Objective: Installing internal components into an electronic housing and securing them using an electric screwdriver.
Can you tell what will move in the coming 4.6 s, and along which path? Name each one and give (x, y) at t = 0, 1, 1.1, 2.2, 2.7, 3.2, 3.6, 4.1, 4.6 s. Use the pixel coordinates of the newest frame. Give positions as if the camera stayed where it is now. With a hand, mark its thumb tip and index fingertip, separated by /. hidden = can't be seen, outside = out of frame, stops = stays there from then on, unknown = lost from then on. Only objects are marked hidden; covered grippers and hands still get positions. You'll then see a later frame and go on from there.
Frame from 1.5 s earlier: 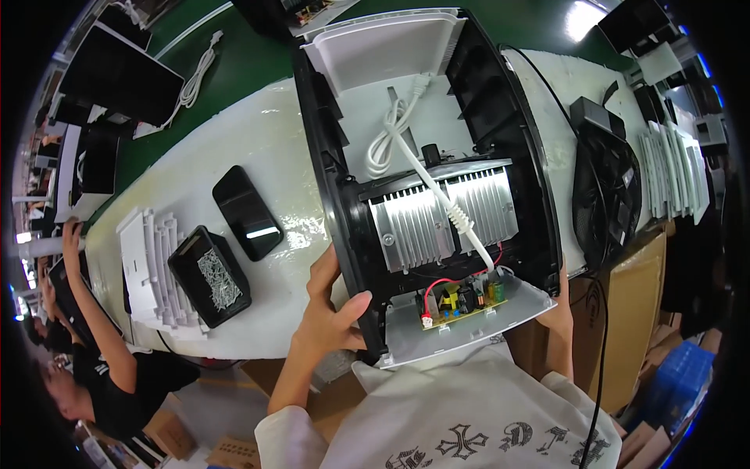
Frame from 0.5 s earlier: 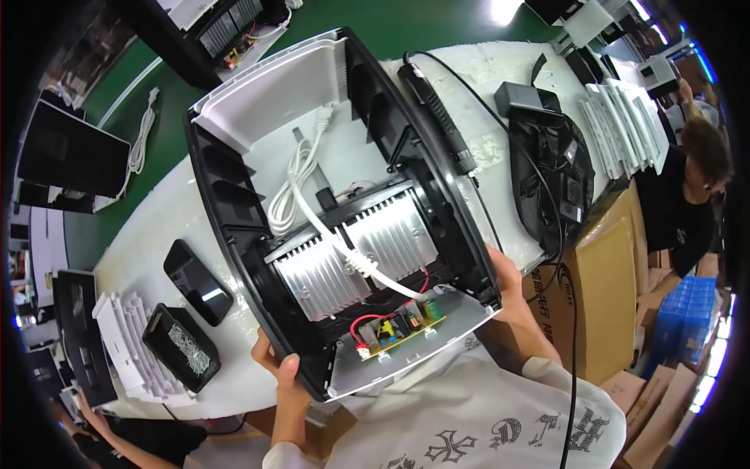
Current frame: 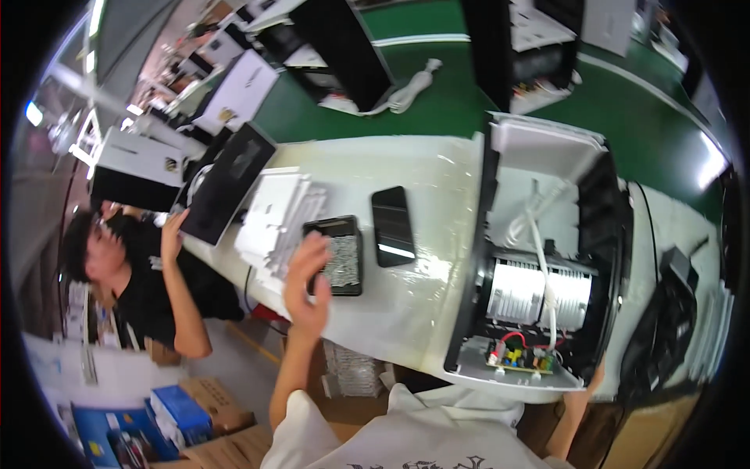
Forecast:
black and white appliance housing: (541, 258) (545, 269) (545, 203) (515, 258) stops
white plastic divider panel: (267, 217) (392, 172) (508, 282) (496, 348) (531, 302) (588, 121) (524, 187) (389, 167) (412, 191)
bundled white power cord: (530, 217) (530, 217) (530, 217) (530, 217) (530, 217) (530, 217) (530, 217) (518, 199) (667, 345)
left hand: (336, 279)/(330, 253) (277, 222)/(288, 209) (432, 246)/(439, 233) (478, 328)/(482, 314) (433, 248)/(472, 239) (462, 220)/(474, 196) (432, 213)/(416, 184) (376, 199)/(358, 181) (427, 316)/(441, 306)
right hand: (566, 368)/(594, 343) (613, 377)/(611, 345) (624, 359)/(620, 331) (690, 378)/(686, 324) (599, 313)/(599, 282) (620, 201)/(630, 165) (517, 251)/(524, 204) (525, 225)/(503, 187) (641, 357)/(694, 354)

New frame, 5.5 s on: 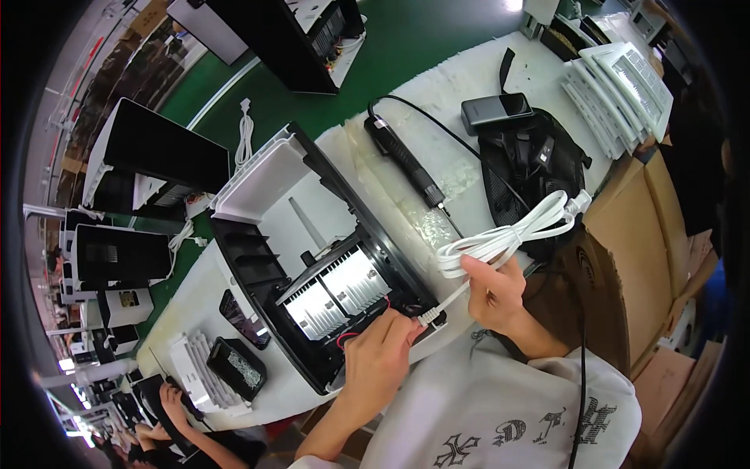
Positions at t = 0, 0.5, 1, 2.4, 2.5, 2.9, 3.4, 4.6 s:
white plastic divider panel: (225, 267) (225, 267) (225, 267) (225, 267) (249, 274) (170, 301) (218, 237) (283, 271)
bundled white power cord: (510, 237) (493, 246) (478, 253) (436, 281) stops
left hand: (415, 329)/(407, 330) (420, 328)/(414, 326) (423, 331)/(418, 320) (230, 300)/(214, 290) (234, 280)/(213, 266) (171, 304)/(151, 279) (203, 339)/(185, 321) (249, 377)/(245, 376)
right hand: (477, 267)/(460, 254) (460, 273)/(434, 259) (446, 308)/(454, 304) (485, 226)/(474, 229) (461, 204)/(447, 207) (202, 328)/(129, 297) (253, 221)/(235, 201) (370, 137)/(358, 105)

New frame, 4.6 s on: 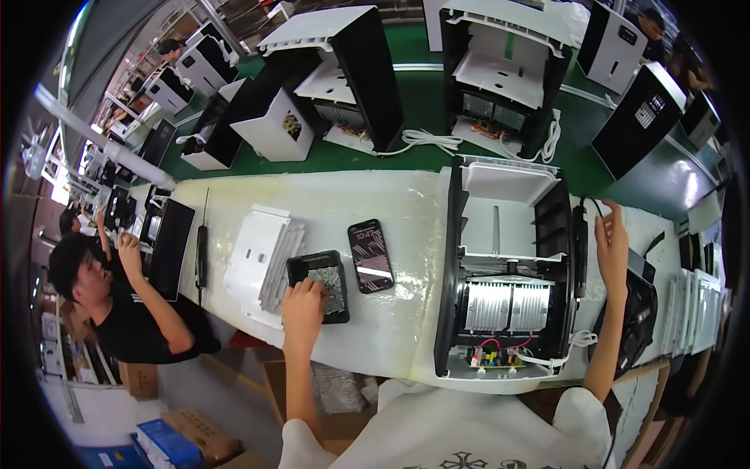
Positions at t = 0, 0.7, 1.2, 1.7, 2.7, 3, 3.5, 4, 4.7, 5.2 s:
black and white appliance housing: (507, 272) (507, 272) (507, 272) (507, 272) (507, 272) (507, 272) (507, 272) (507, 272) (481, 273) (481, 271)
black electric screwdriver: (580, 246) (618, 349) (625, 443) (613, 461) (575, 452) (582, 448) outside outside (499, 468) (457, 465)
left hand: (323, 296)/(321, 293) (321, 280)/(322, 289) (431, 329)/(445, 331) (446, 367)/(456, 334) (297, 285)/(297, 283) (302, 284)/(300, 283) (409, 340)/(404, 336) (414, 360)/(425, 357) (426, 324)/(449, 323) (382, 309)/(397, 296)

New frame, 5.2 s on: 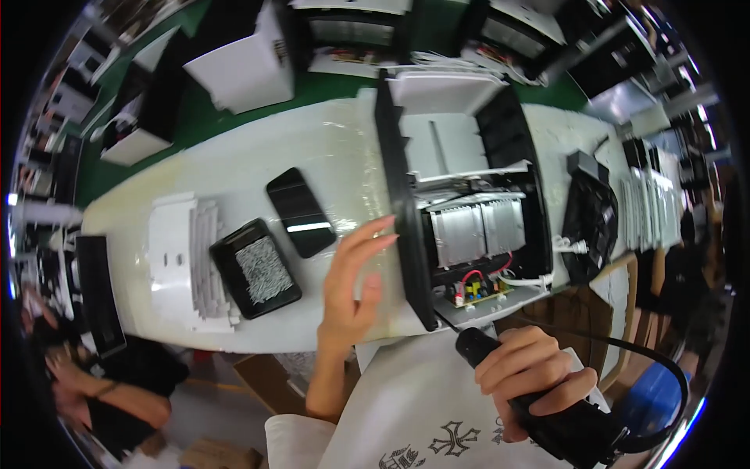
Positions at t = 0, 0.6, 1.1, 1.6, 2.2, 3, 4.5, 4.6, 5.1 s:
black and white appliance housing: (463, 197) (463, 197) (463, 197) (463, 197) (469, 186) (463, 183) (467, 203) (470, 205) (466, 223)
black electric screwdriver: (539, 405) (545, 394) (643, 362) (643, 367) (704, 168) (641, 141) (658, 291) (657, 293) (640, 295)
left hand: (379, 264)/(391, 243) (274, 262)/(270, 259) (393, 304)/(396, 291) (485, 315)/(489, 290) (477, 255)/(486, 227) (476, 257)/(481, 236) (384, 254)/(396, 170) (384, 248)/(403, 166) (245, 230)/(242, 230)
right hand: (490, 445)/(544, 395) (488, 432)/(510, 386) (680, 397)/(693, 361) (674, 400)/(671, 393) unknown

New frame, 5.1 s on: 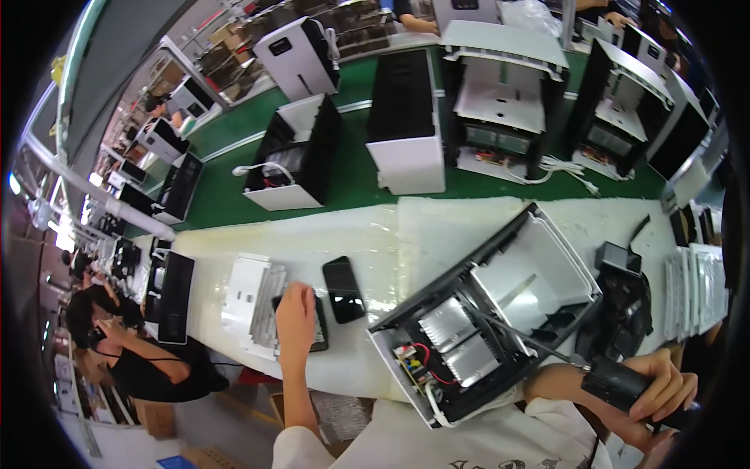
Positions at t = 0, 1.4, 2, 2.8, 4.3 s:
black and white appliance housing: (483, 314) (483, 314) (466, 318) (454, 319) (448, 255)
black electric screwdriver: (633, 393) (585, 452) (511, 233) (441, 193) (529, 115)
left hand: (311, 295)/(309, 294) (355, 344)/(362, 342) (388, 321)/(388, 297) (368, 321)/(376, 303) (370, 246)/(382, 200)

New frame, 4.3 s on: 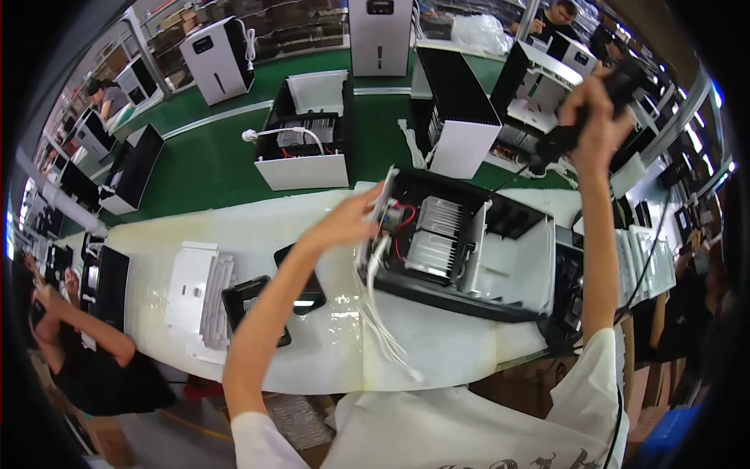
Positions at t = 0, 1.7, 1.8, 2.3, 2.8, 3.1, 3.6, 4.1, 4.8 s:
black and white appliance housing: (459, 244) (422, 252) stops
black electric screwdriver: (586, 117) (588, 343) (589, 349) (587, 358) (543, 379) (498, 395) (461, 396) (465, 404) (590, 396)
left hand: (378, 230)/(395, 182) (310, 321)/(304, 313) (336, 324)/(331, 318) (383, 341)/(385, 335) (418, 385)/(410, 346) (420, 372)/(411, 353) (417, 367)/(408, 350) (254, 315)/(251, 311) (280, 317)/(291, 332)
right hand: (591, 83)/(588, 79) (631, 364)/(631, 346) (628, 368)/(632, 345) (626, 382)/(640, 345) unknown

